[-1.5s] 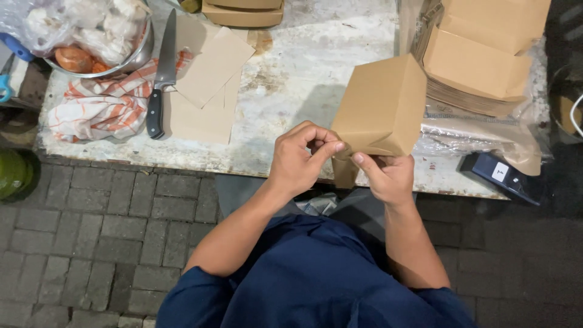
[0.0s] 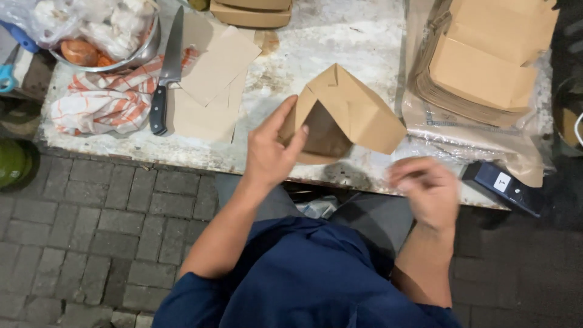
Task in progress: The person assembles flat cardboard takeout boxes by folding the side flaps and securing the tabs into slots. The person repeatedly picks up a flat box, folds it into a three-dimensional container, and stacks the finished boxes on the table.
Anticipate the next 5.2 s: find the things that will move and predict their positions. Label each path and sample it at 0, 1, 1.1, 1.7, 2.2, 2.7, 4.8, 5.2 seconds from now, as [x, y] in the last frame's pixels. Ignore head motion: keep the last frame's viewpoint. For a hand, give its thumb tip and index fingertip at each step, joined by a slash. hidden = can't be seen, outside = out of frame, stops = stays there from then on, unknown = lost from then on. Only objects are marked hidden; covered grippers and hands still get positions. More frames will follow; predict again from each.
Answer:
brown cardboard takeout box: [339, 114] [337, 117] [334, 116] [346, 103] [339, 106] [335, 109] hidden hidden
left hand: [306, 128]/[296, 96] [327, 137]/[302, 88] [341, 144]/[304, 89] [340, 151]/[323, 102] [334, 154]/[317, 109] [337, 156]/[316, 111] unknown
right hand: [396, 185]/[400, 172] [346, 167]/[370, 128] [340, 168]/[362, 130] [345, 158]/[357, 136] [343, 158]/[353, 136] [340, 163]/[348, 137] [357, 166]/[355, 161] [393, 148]/[395, 138]

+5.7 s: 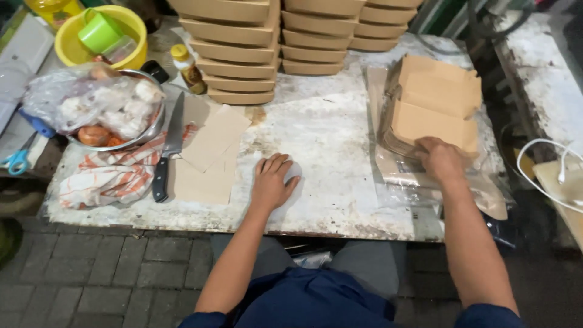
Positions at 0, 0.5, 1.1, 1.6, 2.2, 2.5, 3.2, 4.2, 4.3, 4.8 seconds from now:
brown cardboard takeout box: [437, 108] [439, 105] [490, 84] [337, 159] [327, 151] [313, 150] [316, 148] [317, 149] [318, 148] [317, 140]
left hand: [299, 177]/[292, 162] [298, 176]/[293, 163] [296, 175]/[293, 162] [272, 163]/[262, 145] [309, 216]/[302, 214] [317, 209]/[317, 207] [281, 177]/[264, 162] [326, 199]/[319, 183] [336, 198]/[326, 183] [328, 184]/[332, 182]
right hand: [419, 154]/[418, 142] [429, 141]/[428, 139] [488, 128]/[491, 125] [387, 195]/[386, 197] [401, 152]/[404, 133] [358, 191]/[368, 177] [344, 199]/[343, 186] [354, 198]/[348, 191] [346, 208]/[341, 196] [340, 193]/[340, 194]

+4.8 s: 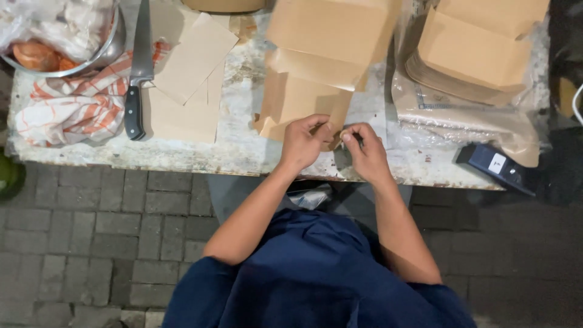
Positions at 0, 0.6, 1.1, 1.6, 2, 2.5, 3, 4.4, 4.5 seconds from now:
brown cardboard takeout box: [321, 66] [315, 66] [315, 63] [308, 68] [314, 67] [313, 64] [315, 74] [293, 101] [281, 116]
left hand: [331, 124]/[335, 121] [324, 132]/[324, 129] [326, 137]/[325, 139] [324, 138]/[324, 142] [322, 140]/[323, 146] [328, 140]/[330, 143] [333, 150]/[333, 134] [337, 144]/[328, 149] [337, 141]/[332, 145]
right hand: [344, 135]/[344, 135] [332, 137]/[343, 129] [328, 139]/[337, 139] [335, 137]/[342, 135] [337, 137]/[340, 137] [340, 133]/[349, 133] [351, 136]/[358, 123] [356, 139]/[369, 128] [354, 140]/[359, 135]

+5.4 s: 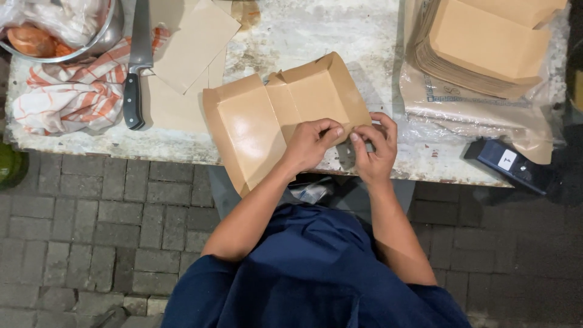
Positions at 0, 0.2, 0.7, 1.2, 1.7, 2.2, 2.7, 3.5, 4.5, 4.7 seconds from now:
brown cardboard takeout box: [284, 117] [285, 118] [282, 115] [280, 113] [284, 95] [302, 103] [307, 99] [309, 101] [336, 123] [342, 126]
left hand: [340, 128]/[344, 131] [344, 130]/[346, 132] [347, 136]/[351, 133] [347, 136]/[351, 131] [330, 103]/[330, 97] [326, 117]/[324, 114] [330, 126]/[329, 130] [349, 146]/[356, 146] [347, 142]/[345, 133] [353, 145]/[356, 135]
right hand: [355, 130]/[357, 129] [353, 133]/[360, 124] [353, 136]/[365, 136] [357, 129]/[360, 134] [351, 140]/[356, 130] [352, 137]/[355, 132] [351, 131]/[361, 133] [397, 135]/[381, 104] [334, 187]/[382, 141] [352, 183]/[388, 143]

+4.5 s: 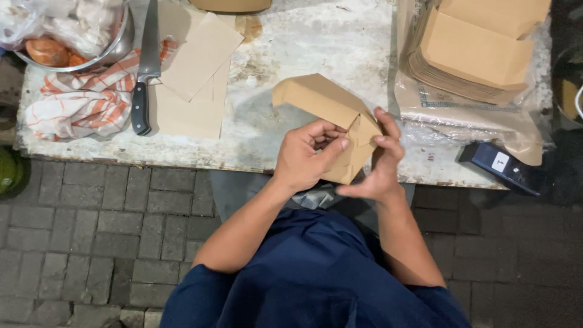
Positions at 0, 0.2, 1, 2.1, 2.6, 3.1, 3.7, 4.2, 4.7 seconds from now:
brown cardboard takeout box: [335, 123] [341, 125] [355, 126] [350, 130] [341, 130] [329, 132] [332, 127] [339, 137] [314, 105]
left hand: [347, 141]/[345, 132] [352, 143]/[355, 134] [347, 149]/[352, 139] [349, 152]/[354, 146] [358, 157]/[355, 143] [349, 158]/[354, 145] [278, 104]/[286, 85] [309, 116]/[299, 100] [355, 137]/[348, 128]
right hand: [335, 185]/[380, 139] [352, 180]/[385, 141] [370, 174]/[369, 156] [377, 175]/[363, 151] [355, 175]/[389, 135] [374, 142]/[376, 125] [381, 144]/[385, 112] [391, 131]/[399, 130] [346, 137]/[368, 137]

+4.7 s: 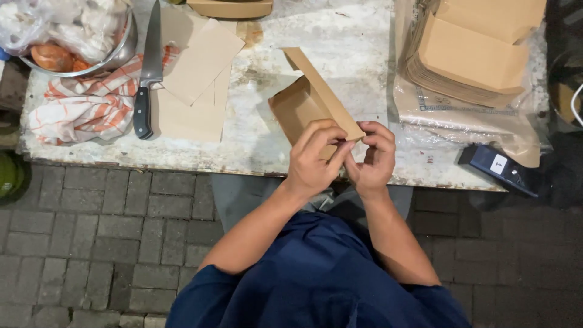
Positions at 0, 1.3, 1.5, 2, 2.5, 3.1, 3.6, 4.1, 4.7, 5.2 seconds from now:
brown cardboard takeout box: [314, 109] [291, 142] [294, 135] [294, 137] [342, 135] [364, 105] [374, 106] [372, 107] [369, 110] [376, 112]
left hand: [354, 141]/[347, 132] [346, 142]/[346, 147] [345, 148]/[350, 149] [349, 156]/[350, 153] [284, 109]/[287, 95] [340, 148]/[345, 144] [343, 145]/[345, 144] [343, 146]/[345, 145] [338, 143]/[339, 144] [345, 149]/[354, 144]
right hand: [346, 141]/[367, 141] [350, 150]/[353, 144] [353, 148]/[357, 143] [352, 153]/[360, 135] [402, 130]/[418, 120] [369, 141]/[368, 146] [354, 148]/[360, 147] [354, 149]/[361, 150] [346, 150]/[351, 149] [351, 150]/[355, 143]

